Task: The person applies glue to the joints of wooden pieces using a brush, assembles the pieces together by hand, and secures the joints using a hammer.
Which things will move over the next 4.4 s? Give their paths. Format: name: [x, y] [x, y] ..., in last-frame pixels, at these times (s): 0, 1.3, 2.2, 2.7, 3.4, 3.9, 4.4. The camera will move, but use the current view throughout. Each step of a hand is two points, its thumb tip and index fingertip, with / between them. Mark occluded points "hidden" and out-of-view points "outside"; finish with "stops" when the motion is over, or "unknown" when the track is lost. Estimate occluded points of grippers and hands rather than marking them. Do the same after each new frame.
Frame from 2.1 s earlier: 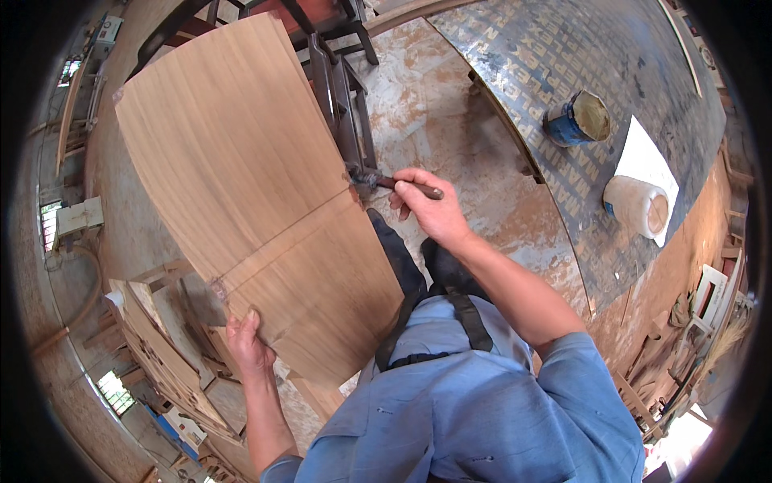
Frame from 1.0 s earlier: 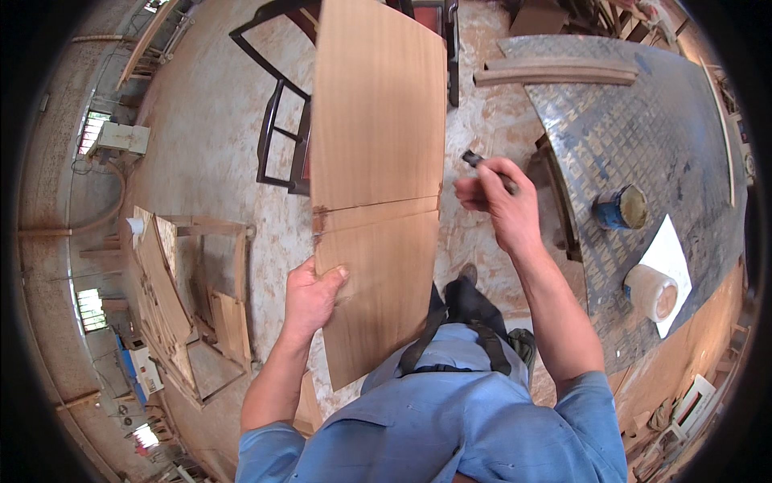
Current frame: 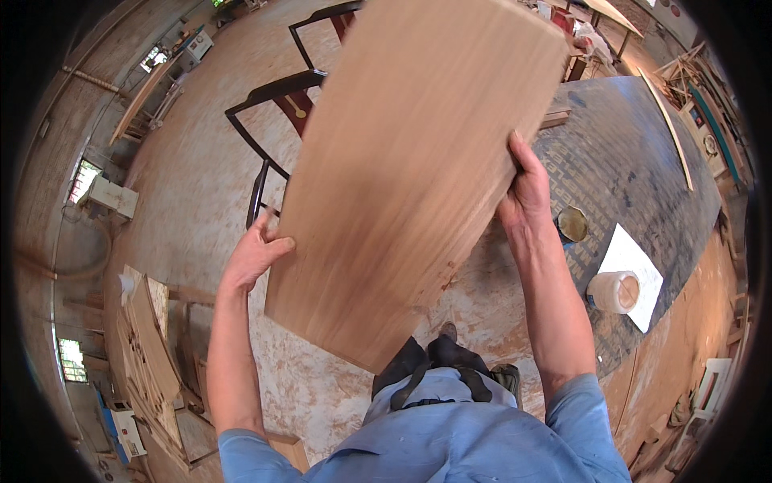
wide wooden panel: [410, 175] [303, 191] [327, 207] [348, 190] [354, 198] [362, 201] [367, 207]
wide dark-handled brush: hidden [453, 197] [451, 184] [333, 218] [338, 266] [333, 250] [364, 268]
left hand: [291, 243]/[281, 212] [292, 319]/[290, 295] [310, 300]/[308, 292] [347, 287]/[344, 286] [350, 286]/[349, 285] [354, 289]/[354, 284] [348, 287]/[349, 288]
right hand: [513, 132]/[494, 125] [458, 191]/[451, 189] [494, 169]/[463, 171] [332, 225]/[331, 214] [336, 272]/[336, 260] [335, 259]/[334, 247] [364, 283]/[361, 265]

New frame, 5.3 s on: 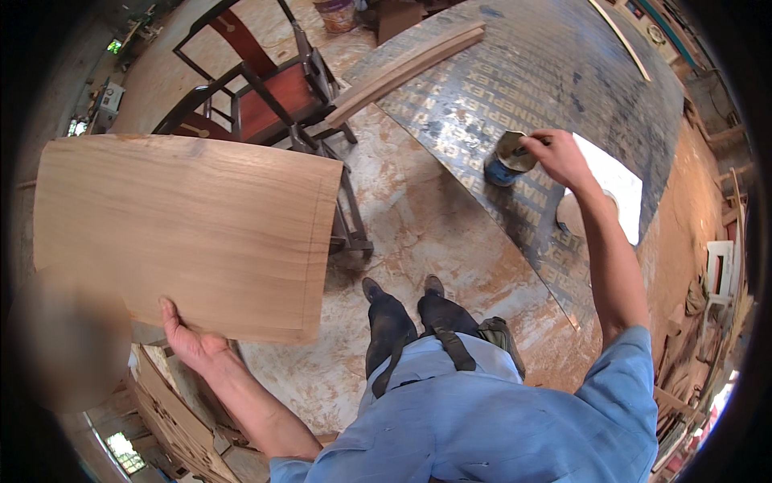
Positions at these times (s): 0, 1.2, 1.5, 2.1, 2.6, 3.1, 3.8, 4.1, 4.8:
wide wooden panel: [187, 235] [189, 227] [190, 226] [198, 216] [206, 209] [197, 178] [199, 166] [200, 160] [201, 154]
wide dark-handled brush: [528, 145] [440, 182] [436, 195] [437, 183] [451, 169] [442, 238] [408, 261] [404, 279] [405, 272]
left hand: [163, 299]/[167, 286] [163, 301]/[167, 283] [162, 298]/[167, 279] [167, 283]/[172, 267] [171, 277]/[176, 260] [158, 235]/[165, 220] unknown
right hand: [526, 140]/[530, 141] [445, 187]/[432, 173] [441, 199]/[430, 184] [452, 181]/[437, 173] [452, 178]/[445, 161] [458, 250]/[446, 231] [409, 266]/[404, 249] [402, 289]/[398, 274] [399, 281]/[398, 265]

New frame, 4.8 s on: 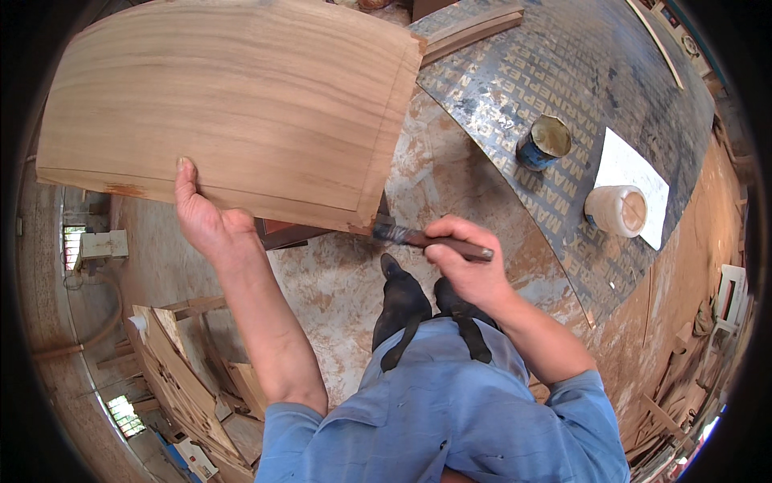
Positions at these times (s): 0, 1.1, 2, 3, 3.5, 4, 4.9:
wide wooden panel: [229, 109] [244, 64] [219, 131] [206, 168] [203, 211] [206, 219] [196, 285]
wide dark-handled brush: [432, 243] [404, 210] [497, 102] [588, 131] [559, 131] [559, 131] hidden
white plastic jar: [616, 210] [616, 210] [616, 210] [616, 210] [616, 210] [642, 169] [567, 112]
left hand: [183, 159]/[189, 152] [162, 132]/[171, 115] [180, 198]/[191, 167] [185, 238]/[196, 215] [173, 277]/[184, 257] [171, 283]/[180, 265] [174, 344]/[181, 331]
right hand: [424, 251]/[425, 234] [443, 183]/[421, 216] [539, 97]/[514, 109] [589, 114]/[580, 137] [596, 114]/[610, 117] [649, 177]/[672, 155] [554, 121]/[575, 76]

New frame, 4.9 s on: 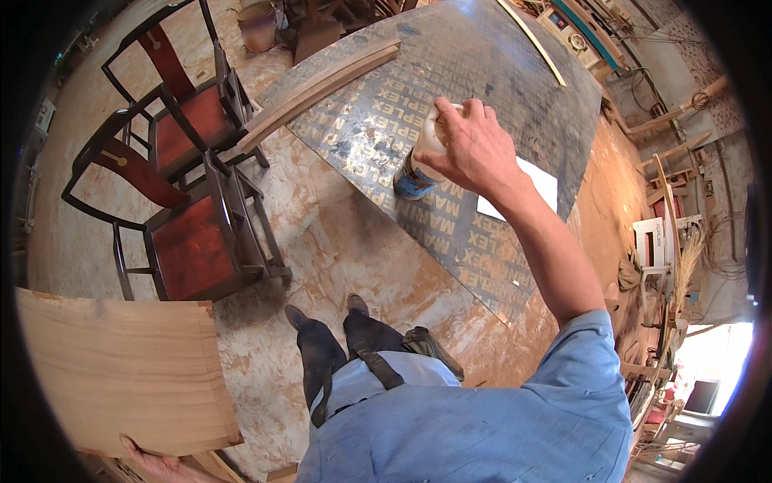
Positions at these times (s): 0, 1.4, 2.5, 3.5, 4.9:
wide wooden panel: [121, 372] [134, 380] [120, 457] outside [168, 434]
white plastic jar: [437, 142] [421, 152] [363, 189] hidden hidden
left hand: [121, 437]/[122, 422] [127, 442]/[128, 430] outside outside [119, 426]/[122, 428]
right hand: [424, 153]/[444, 105] [426, 164]/[441, 109] [294, 273]/[288, 256] [115, 298]/[117, 294] [47, 340]/[49, 337]

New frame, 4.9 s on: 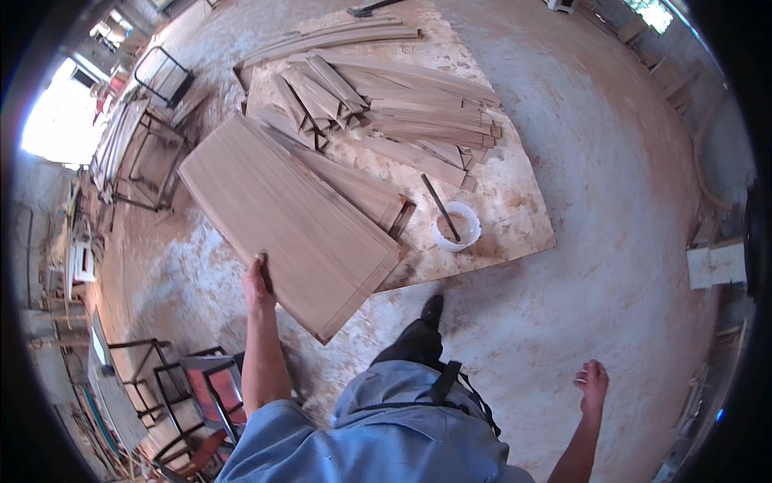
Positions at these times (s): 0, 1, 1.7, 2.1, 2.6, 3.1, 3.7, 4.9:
long grooved wooden rail: [416, 77] [416, 77] [406, 81] [411, 75] [496, 82] [519, 138] [576, 262] [555, 249]
left hand: [257, 259]/[261, 254] [380, 199]/[329, 194] [423, 79]/[398, 91] [424, 78]/[419, 85] [546, 98]/[535, 108] [588, 126]/[575, 144] [599, 227]/[585, 244] [619, 193]/[608, 209]
right hand: [593, 364]/[589, 364] [623, 262]/[620, 266] [615, 152]/[613, 154] [593, 106]/[594, 110] [494, 38]/[491, 42] [462, 71]/[450, 82] [404, 201]/[405, 199] [428, 210]/[432, 211]

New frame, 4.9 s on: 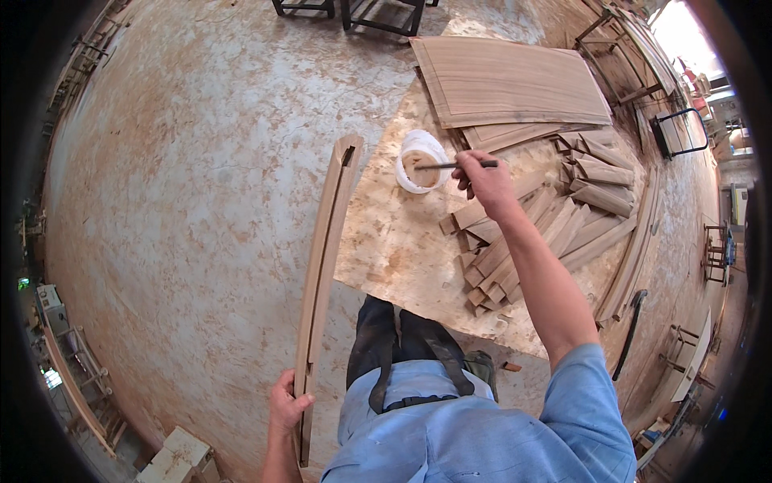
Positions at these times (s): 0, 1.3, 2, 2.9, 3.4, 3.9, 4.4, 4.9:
long grooved wooden rail: [318, 278] [338, 295] [343, 305] [343, 310] [339, 309] [339, 315] [340, 315] [348, 312]
thin dark glue brush: [456, 165] [429, 175] [405, 214] [436, 200] [429, 195] [451, 171] [436, 184] [410, 182]
left hand: [311, 397]/[305, 373] [326, 405]/[318, 382] [336, 410]/[327, 392] [333, 419]/[328, 397] [326, 424]/[326, 400] [326, 421]/[324, 400] [325, 415]/[319, 396] [325, 418]/[316, 400]
right hand: [459, 156]/[453, 165] [436, 158]/[433, 171] [397, 214]/[401, 213] [455, 181]/[445, 190] [453, 175]/[443, 184] [452, 168]/[450, 168] [451, 160]/[448, 169] [408, 165]/[413, 179]

